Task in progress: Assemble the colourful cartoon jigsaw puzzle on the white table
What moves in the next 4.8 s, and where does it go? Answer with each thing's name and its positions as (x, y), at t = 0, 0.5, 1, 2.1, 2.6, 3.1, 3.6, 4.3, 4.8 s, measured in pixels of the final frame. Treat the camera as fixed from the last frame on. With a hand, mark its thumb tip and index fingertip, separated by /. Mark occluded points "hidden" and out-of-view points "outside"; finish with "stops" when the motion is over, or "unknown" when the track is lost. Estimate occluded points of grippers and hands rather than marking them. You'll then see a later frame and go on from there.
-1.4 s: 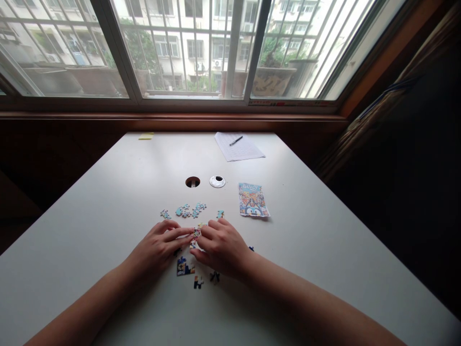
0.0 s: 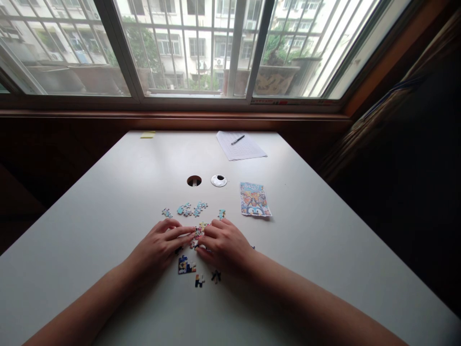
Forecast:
red and white puzzle piece: (194, 244) (194, 244) (194, 244) (191, 253) stops
left hand: (182, 244)/(198, 235) (182, 244)/(198, 234) (170, 234)/(184, 233) (135, 211)/(143, 203) (135, 212)/(145, 204) (140, 209)/(148, 204) (143, 210)/(152, 207) (153, 218)/(165, 213) (160, 223)/(171, 218)
right hand: (198, 248)/(204, 245) (199, 246)/(202, 244) (214, 218)/(217, 231) (199, 263)/(190, 257) (262, 215)/(254, 211) (266, 211)/(259, 208) stops

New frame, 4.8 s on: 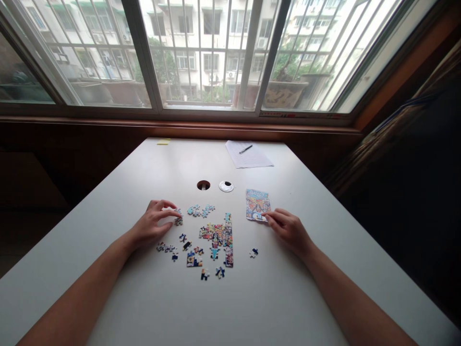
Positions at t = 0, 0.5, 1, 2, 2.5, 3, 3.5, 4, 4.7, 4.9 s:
orange patterned puzzle piece: (179, 222) (180, 226) (182, 226) (186, 228) (186, 229) (186, 230) (186, 229) (189, 228) stops
left hand: (171, 222)/(181, 218) (176, 224)/(179, 223) (178, 227)/(181, 227) (183, 230)/(181, 228) (181, 227)/(188, 226) (181, 228)/(187, 227) (182, 228)/(184, 227) (185, 230)/(186, 227) (188, 227)/(189, 226) (188, 227)/(189, 227)

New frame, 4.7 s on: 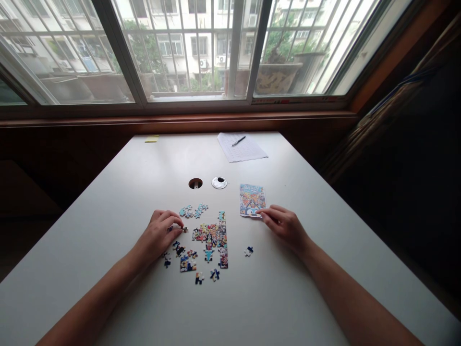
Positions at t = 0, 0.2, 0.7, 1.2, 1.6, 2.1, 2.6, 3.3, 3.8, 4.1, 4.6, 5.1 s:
orange patterned puzzle piece: (185, 230) (186, 230) (195, 223) (196, 226) (196, 227) stops
left hand: (181, 228)/(183, 228) (182, 228)/(183, 228) (193, 220)/(193, 221) (195, 221)/(196, 223) (196, 222)/(196, 225) (191, 236)/(200, 228) (190, 238)/(200, 228) (190, 238)/(200, 228) (189, 238)/(199, 230) (181, 233)/(191, 226) (175, 231)/(186, 227) (139, 212)/(147, 213)
right hand: (264, 214)/(258, 214) (263, 214)/(257, 214) (263, 214)/(256, 213) (263, 215)/(257, 214) (263, 215)/(257, 213) (264, 215)/(256, 214) (263, 215)/(257, 214) (264, 215)/(257, 214) (263, 216)/(256, 215) (258, 222)/(249, 217) (231, 240)/(221, 226) (230, 243)/(220, 226)

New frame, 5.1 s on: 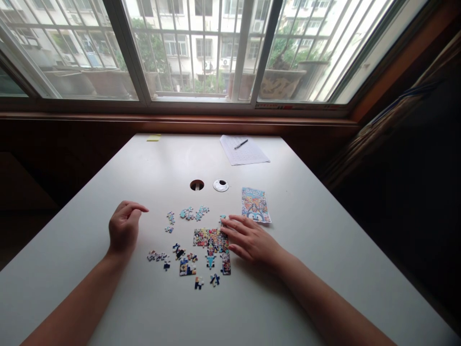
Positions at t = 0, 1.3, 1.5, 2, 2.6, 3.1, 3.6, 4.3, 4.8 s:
light blue puzzle fragment: (171, 217) (171, 217) (171, 217) (172, 219) (172, 218) (179, 222) stops
left hand: (139, 212)/(147, 213) (149, 211)/(156, 211) (156, 214)/(163, 211) (161, 216)/(166, 218) (162, 216)/(168, 215) (168, 220)/(172, 224) (164, 220)/(170, 222) (166, 230)/(169, 228) (168, 229)/(169, 229)

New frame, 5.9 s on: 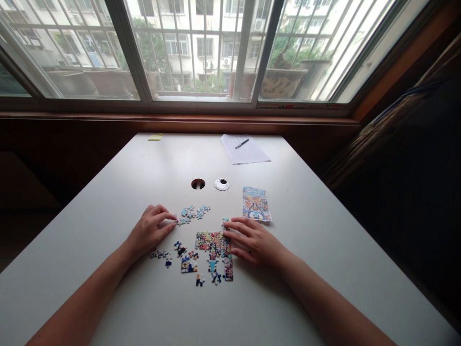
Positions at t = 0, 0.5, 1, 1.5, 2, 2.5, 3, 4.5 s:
light blue puzzle fragment: (183, 221) (186, 222) (196, 224) (202, 223) (201, 225) (202, 225) (203, 226) (204, 228)
left hand: (174, 224)/(176, 221) (179, 224)/(182, 221) (190, 226)/(192, 224) (196, 224)/(198, 223) (194, 225)/(197, 223) (194, 227)/(197, 224) (196, 227)/(199, 224) (197, 229)/(200, 228)

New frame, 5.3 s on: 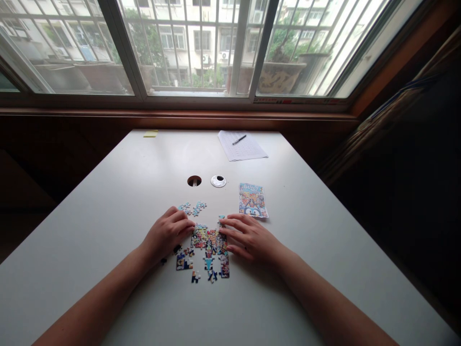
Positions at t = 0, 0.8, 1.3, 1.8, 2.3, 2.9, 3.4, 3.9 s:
left hand: (193, 228)/(195, 227) (189, 237)/(199, 231) (189, 236)/(199, 229) (183, 233)/(200, 231) (179, 228)/(195, 225) (165, 217)/(173, 220) (149, 207)/(153, 206) (148, 207)/(150, 202)
right hand: (228, 248)/(218, 231) (228, 248)/(219, 231) (229, 248)/(219, 231) (231, 241)/(221, 230) (241, 227)/(230, 219) (263, 210)/(252, 211) (267, 212)/(256, 212) (265, 215)/(256, 217)

